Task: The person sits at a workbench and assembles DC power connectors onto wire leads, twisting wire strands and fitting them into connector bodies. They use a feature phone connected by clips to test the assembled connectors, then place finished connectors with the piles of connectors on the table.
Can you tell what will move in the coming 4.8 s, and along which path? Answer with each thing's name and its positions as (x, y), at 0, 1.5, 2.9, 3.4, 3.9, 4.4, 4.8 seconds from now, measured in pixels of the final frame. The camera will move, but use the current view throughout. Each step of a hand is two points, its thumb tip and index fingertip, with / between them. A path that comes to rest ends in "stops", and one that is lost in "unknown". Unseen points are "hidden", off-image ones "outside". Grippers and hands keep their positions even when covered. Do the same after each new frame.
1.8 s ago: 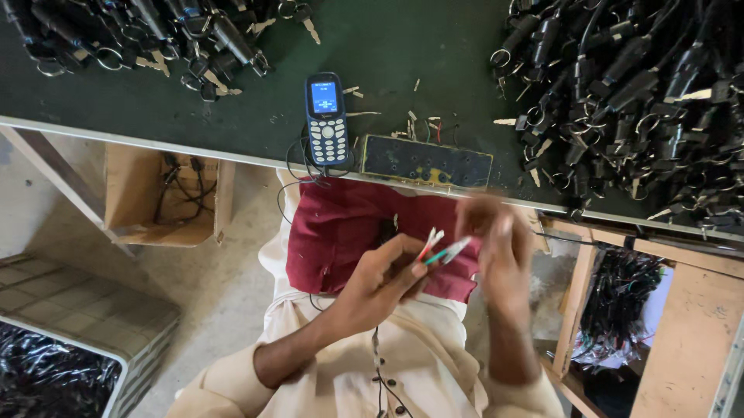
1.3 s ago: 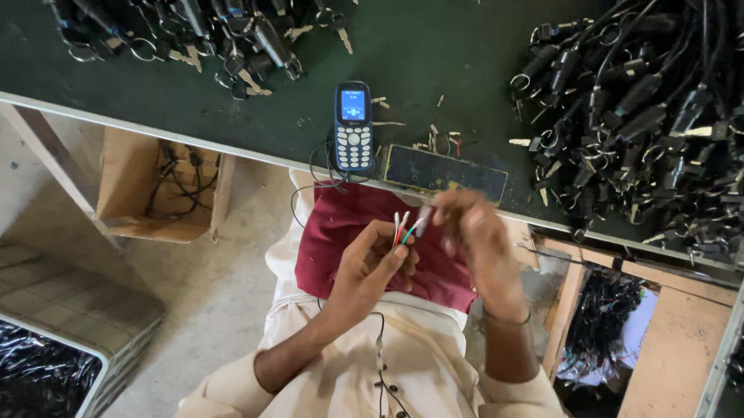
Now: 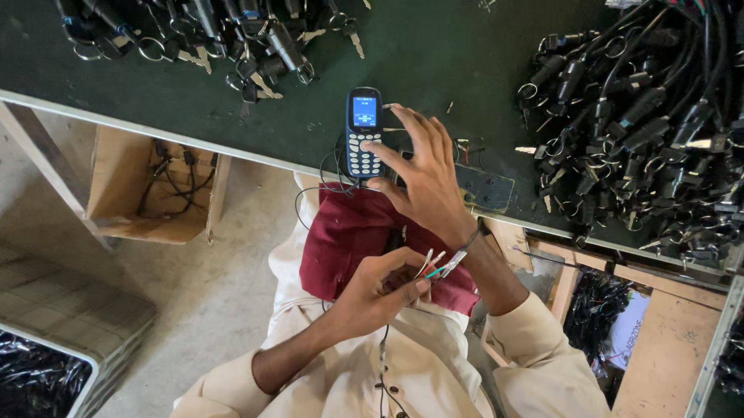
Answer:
black key switch with colored wire leads: (414, 279) (367, 279) (372, 245) (379, 251) (377, 255) (432, 255) (459, 275)
left hand: (425, 284)/(428, 275) (388, 265)/(380, 248) (379, 189)/(355, 148) (379, 211)/(371, 191) (377, 185)/(362, 162) (436, 237)/(435, 225) (461, 261)/(462, 260)
right hand: (372, 182)/(371, 145) (417, 149)/(420, 129) (399, 145)/(398, 130) (398, 140)/(399, 134) (404, 155)/(406, 129) (474, 235)/(456, 218) (498, 263)/(483, 254)

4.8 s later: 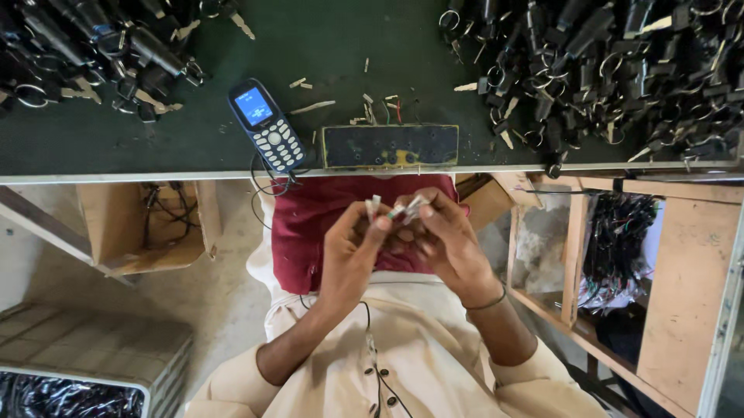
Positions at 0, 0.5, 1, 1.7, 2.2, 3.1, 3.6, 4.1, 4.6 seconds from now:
black key switch with colored wire leads: (389, 235) (401, 252) (396, 244) (389, 251) (390, 252) (401, 238) (392, 234) (398, 232) (402, 231)
left hand: (385, 220)/(391, 219) (410, 236)/(418, 241) (418, 241)/(419, 254) (412, 245)/(411, 254) (409, 248)/(406, 262) (409, 229)/(410, 232) (394, 200)/(388, 209) (402, 198)/(397, 203) (404, 200)/(399, 203)
right hand: (428, 212)/(414, 206) (431, 217)/(421, 219) (422, 227)/(426, 236) (424, 229)/(428, 238) (419, 227)/(414, 231) (447, 213)/(441, 208) (441, 198)/(429, 198) (450, 195)/(435, 197) (454, 196)/(438, 204)

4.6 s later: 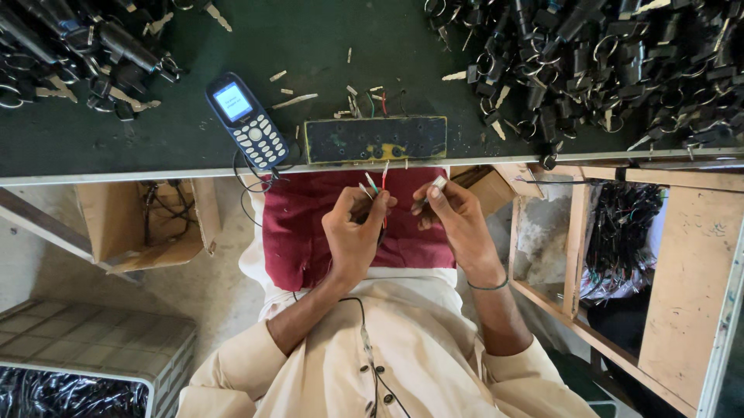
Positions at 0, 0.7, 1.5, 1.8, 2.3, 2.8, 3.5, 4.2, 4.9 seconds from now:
blue feature phone: (246, 122) (246, 122) (246, 122) (246, 122) (246, 122) (246, 122) (246, 122) (245, 120) (238, 108)
black key switch with colored wire leads: (381, 226) (376, 219) (378, 229) (375, 234) (372, 225) (366, 223) (359, 225) (353, 231) (353, 231)
left hand: (382, 195)/(378, 198) (380, 187)/(376, 189) (368, 190)/(365, 187) (368, 190)/(365, 189) (373, 179)/(372, 180) (373, 178)/(370, 179) (368, 174)/(360, 187) (278, 154)/(175, 109) (255, 146)/(149, 98)
right hand: (433, 189)/(418, 198) (404, 180)/(402, 201) (389, 170)/(384, 177) (388, 171)/(384, 178) (391, 171)/(387, 181) (293, 123)/(284, 103) (262, 92)/(252, 68) (277, 111)/(267, 92) (256, 104)/(254, 93)

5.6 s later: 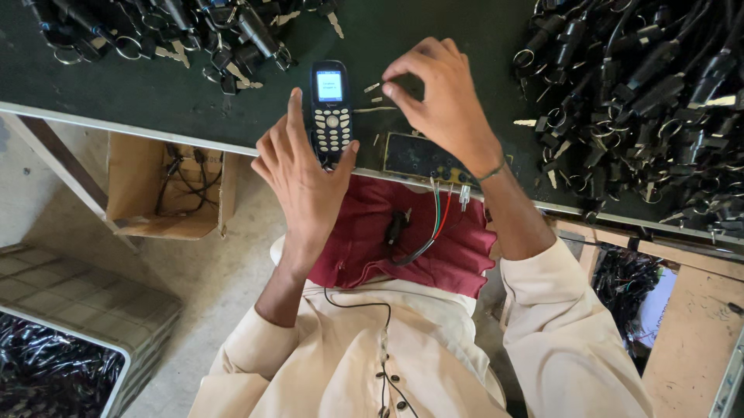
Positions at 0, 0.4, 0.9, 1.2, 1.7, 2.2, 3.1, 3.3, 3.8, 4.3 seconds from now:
black key switch with colored wire leads: (423, 247) (423, 247) (435, 247) (437, 248) (433, 247) (436, 250) (420, 241) (418, 240) (416, 231) (452, 226)
left hand: (354, 147)/(291, 94) (386, 217)/(361, 185) (447, 220)/(427, 208) (440, 210)/(435, 210) (433, 207)/(430, 212) (438, 202)/(435, 203) (427, 199)/(430, 205) (417, 201)/(419, 204) (463, 277)/(471, 254) (493, 270)/(492, 245)
right hand: (388, 86)/(391, 76) (551, 159)/(550, 146) (464, 215)/(451, 224) (459, 208)/(449, 212) (460, 203)/(452, 207) (474, 204)/(459, 217) (439, 252)/(436, 230) (446, 264)/(443, 243) (485, 290)/(478, 277) (671, 238)/(668, 214)

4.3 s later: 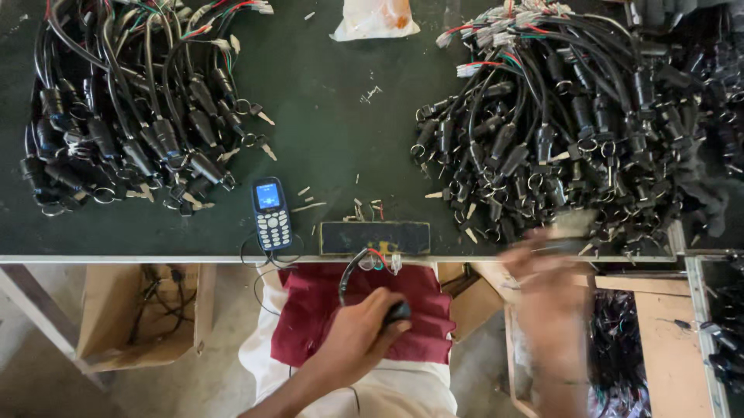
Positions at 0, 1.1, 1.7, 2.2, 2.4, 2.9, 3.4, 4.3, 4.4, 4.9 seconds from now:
black key switch with colored wire leads: (352, 290) (342, 298) (392, 370) (246, 268) (130, 73) hidden hidden hidden hidden hidden
black key switch with colored wire leads: hidden hidden hidden hidden hidden hidden (461, 278) (361, 295) (367, 305) (376, 308)
left hand: (404, 325)/(399, 302) (389, 320)/(388, 294) (358, 392)/(389, 352) (282, 275)/(305, 240) (134, 111)/(129, 82) (111, 203)/(112, 164) (373, 253)/(384, 241) (367, 289)/(381, 281) (372, 290)/(384, 285) (385, 307)/(396, 306)
right hand: (529, 266)/(522, 247) (402, 290)/(388, 280) (569, 274)/(558, 244) (570, 260)/(566, 236) (635, 253)/(625, 240) (545, 101)/(557, 105) (465, 271)/(462, 255) (418, 277)/(406, 269) (422, 275)/(408, 272) (407, 290)/(393, 287)

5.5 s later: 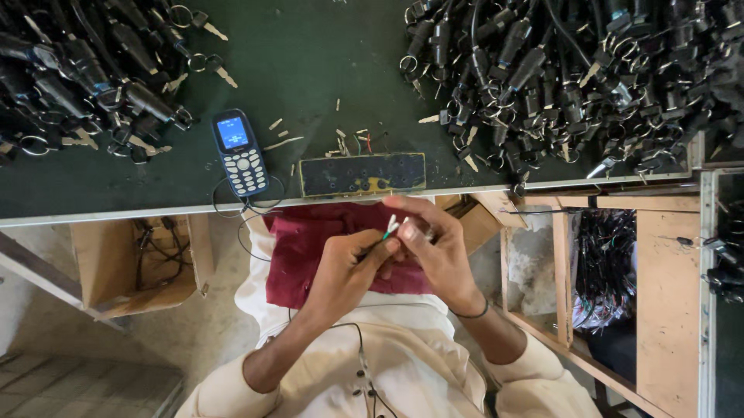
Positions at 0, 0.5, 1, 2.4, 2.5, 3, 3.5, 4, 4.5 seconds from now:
black key switch with colored wire leads: (377, 247) (378, 249) (382, 257) (367, 261) (369, 261) (367, 259) (370, 266) (369, 263) (364, 264)
left hand: (393, 243)/(394, 258) (392, 247)/(388, 256) (395, 254)/(396, 264) (377, 221)/(380, 236) (377, 220)/(379, 236) (375, 213)/(376, 225) (361, 216)/(357, 226) (363, 218)/(355, 234) (357, 215)/(351, 226)
right hand: (401, 226)/(388, 222) (397, 229)/(394, 234) (400, 235)/(391, 233) (416, 228)/(406, 230) (416, 227)/(405, 229) (391, 203)/(389, 220) (377, 206)/(374, 211) stops

